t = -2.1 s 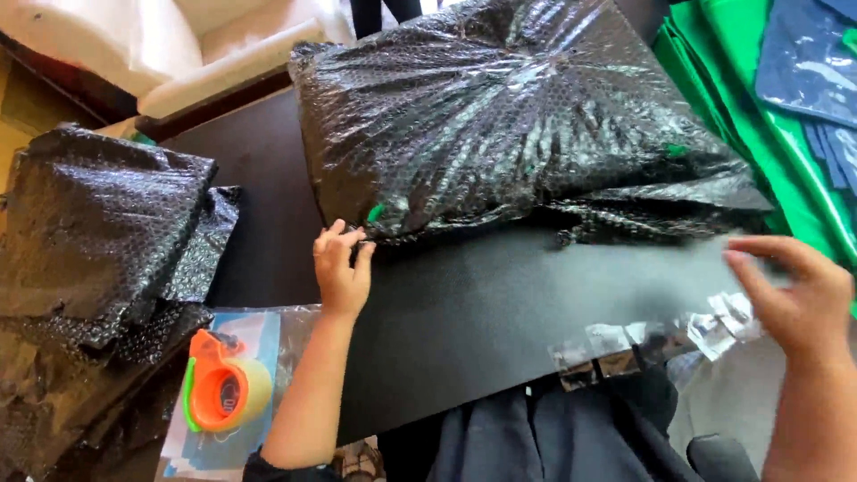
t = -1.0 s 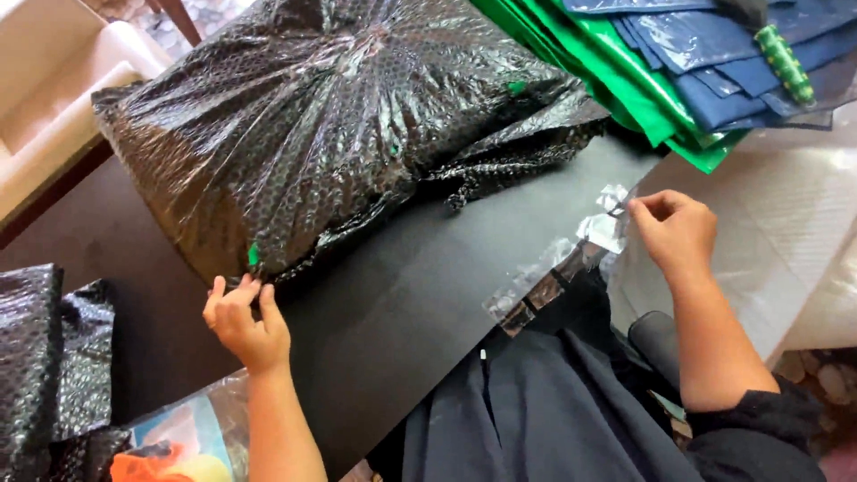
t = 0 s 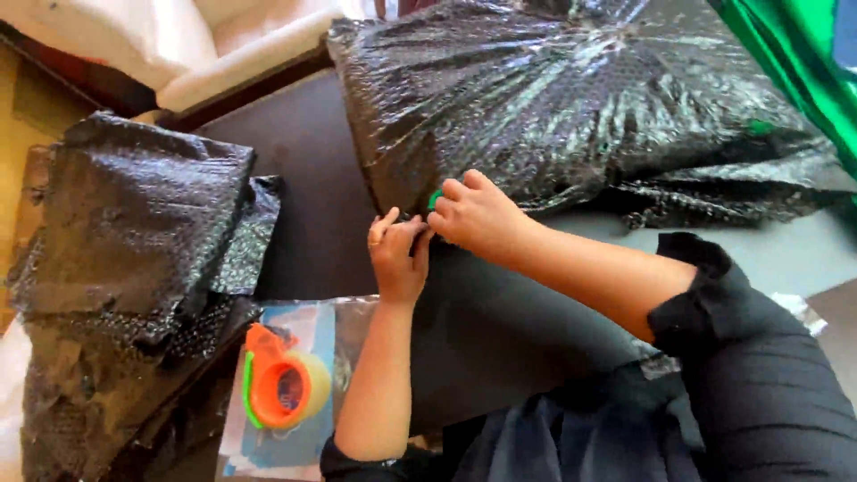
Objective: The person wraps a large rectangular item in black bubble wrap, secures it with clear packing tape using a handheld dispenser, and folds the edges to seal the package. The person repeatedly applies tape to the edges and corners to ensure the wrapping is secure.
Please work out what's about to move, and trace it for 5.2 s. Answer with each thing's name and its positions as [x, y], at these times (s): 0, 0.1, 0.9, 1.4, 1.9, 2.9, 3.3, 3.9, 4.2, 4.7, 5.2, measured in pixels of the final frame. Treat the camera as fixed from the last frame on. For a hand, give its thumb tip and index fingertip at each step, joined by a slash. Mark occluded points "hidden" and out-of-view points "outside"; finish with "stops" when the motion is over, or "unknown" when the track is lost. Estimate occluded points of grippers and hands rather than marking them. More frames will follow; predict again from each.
large package in black bubble wrap: [569, 107] [567, 109] [558, 100] [557, 97] [550, 105] [551, 110] [547, 109] [537, 106] [534, 104] [549, 99] [541, 108]
piece of clear tape: [479, 242] [440, 237] [419, 218] [446, 191] stops
left hand: [432, 231]/[424, 227] [431, 230]/[425, 228] [430, 229]/[423, 227] [408, 224]/[406, 225] [409, 226]/[405, 206] [642, 261]/[650, 257] [654, 261]/[652, 263] [645, 221]/[654, 217] [658, 205]/[664, 195] [616, 238]/[620, 223] [633, 236]/[636, 202]
right hand: [445, 221]/[453, 226] [441, 212]/[449, 220] [430, 233]/[424, 218] [529, 222]/[507, 178] [780, 245]/[793, 207] [723, 262]/[723, 251] [684, 278]/[669, 224] [642, 240]/[652, 223] [651, 225]/[671, 222] [658, 219]/[656, 199] [655, 224]/[650, 199]

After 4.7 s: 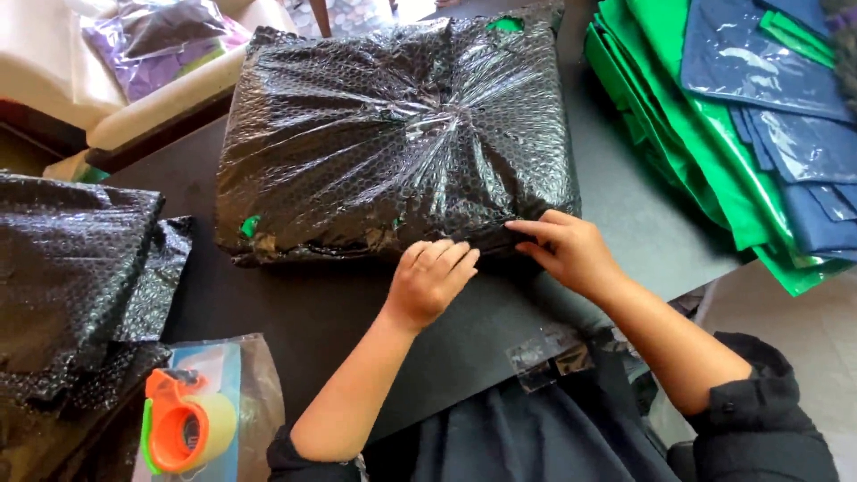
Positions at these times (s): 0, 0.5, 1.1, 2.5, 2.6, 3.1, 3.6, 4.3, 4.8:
piece of clear tape: [659, 328] [659, 328] [659, 328] [495, 233] [494, 231] [504, 217] [503, 224] [506, 232] [514, 221]
left hand: [476, 265]/[476, 252] [494, 261]/[492, 230] [541, 282]/[513, 230] [542, 290]/[520, 232] [542, 290]/[522, 234] [540, 287]/[523, 234] [533, 281]/[519, 245] [508, 273]/[491, 234] [522, 263]/[496, 214]
right hand: [519, 243]/[513, 225] [521, 246]/[512, 225] [662, 242]/[666, 226] [507, 243]/[515, 230] [507, 229]/[515, 217] [508, 227]/[521, 187] [500, 240]/[499, 207] [506, 242]/[500, 212] [471, 143]/[459, 93]

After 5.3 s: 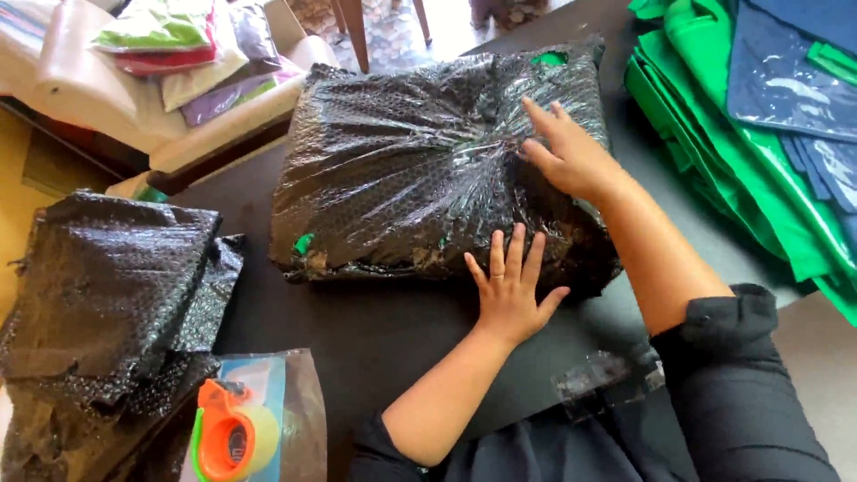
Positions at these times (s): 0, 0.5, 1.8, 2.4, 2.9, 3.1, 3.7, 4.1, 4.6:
large package in black bubble wrap: [446, 167] [443, 168] [406, 219] [463, 203] [445, 216] [445, 213] [440, 209] stops
left hand: [568, 288]/[542, 236] [567, 288]/[543, 236] [416, 384]/[400, 331] [436, 363]/[392, 312] [338, 346]/[332, 311] [416, 365]/[404, 317] [462, 305]/[468, 289] [454, 295]/[456, 295] [481, 322]/[481, 313]
right hand: [523, 147]/[521, 101] [511, 152]/[495, 131] [565, 253]/[596, 279] [482, 447]/[444, 389] [533, 335]/[516, 307] [497, 294]/[492, 293] [505, 302]/[490, 278] [496, 291]/[498, 287] [487, 259]/[500, 263]

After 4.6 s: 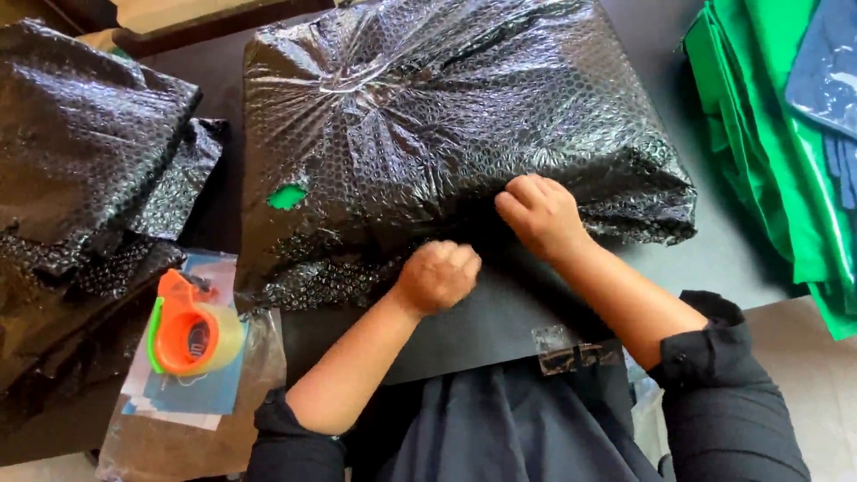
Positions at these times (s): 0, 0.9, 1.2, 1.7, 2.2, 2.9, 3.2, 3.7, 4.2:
large package in black bubble wrap: [453, 137] [444, 142] [433, 156] [437, 154] [446, 139] [453, 132] [455, 133] [460, 130] [481, 129]
piece of clear tape: hidden [642, 336] [642, 336] [640, 343] [498, 280] [470, 222] [475, 214] hidden hidden
left hand: [474, 264]/[477, 255] [461, 253]/[469, 228] [459, 257]/[470, 237] [459, 259]/[469, 235] [450, 258]/[462, 244] [459, 255]/[469, 223] [462, 256]/[469, 219] [339, 240]/[329, 218] [298, 243]/[278, 241]
right hand: [496, 200]/[508, 206] [692, 256]/[702, 256] [684, 346]/[671, 335] [657, 338]/[657, 342] [510, 268]/[510, 268] [481, 210]/[477, 208] [478, 200]/[500, 210] [489, 196]/[516, 193] [461, 311]/[456, 295]

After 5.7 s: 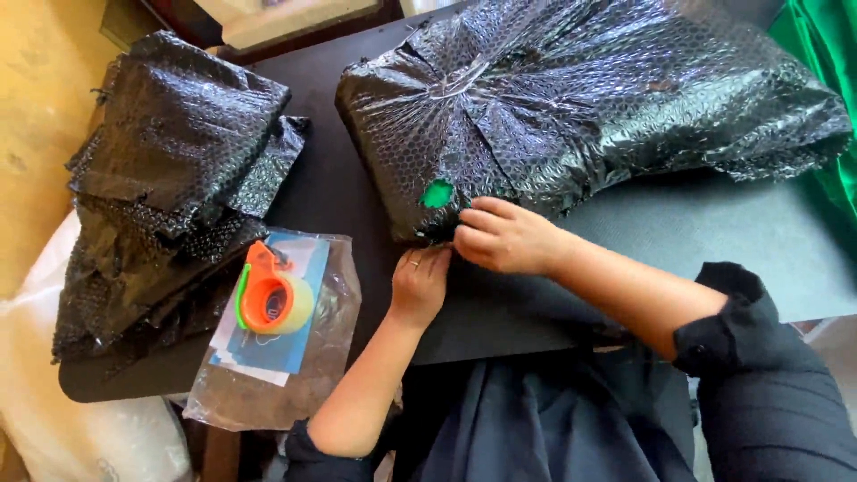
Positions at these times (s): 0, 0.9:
right hand: [454, 244]/[459, 239] [474, 222]/[478, 207]

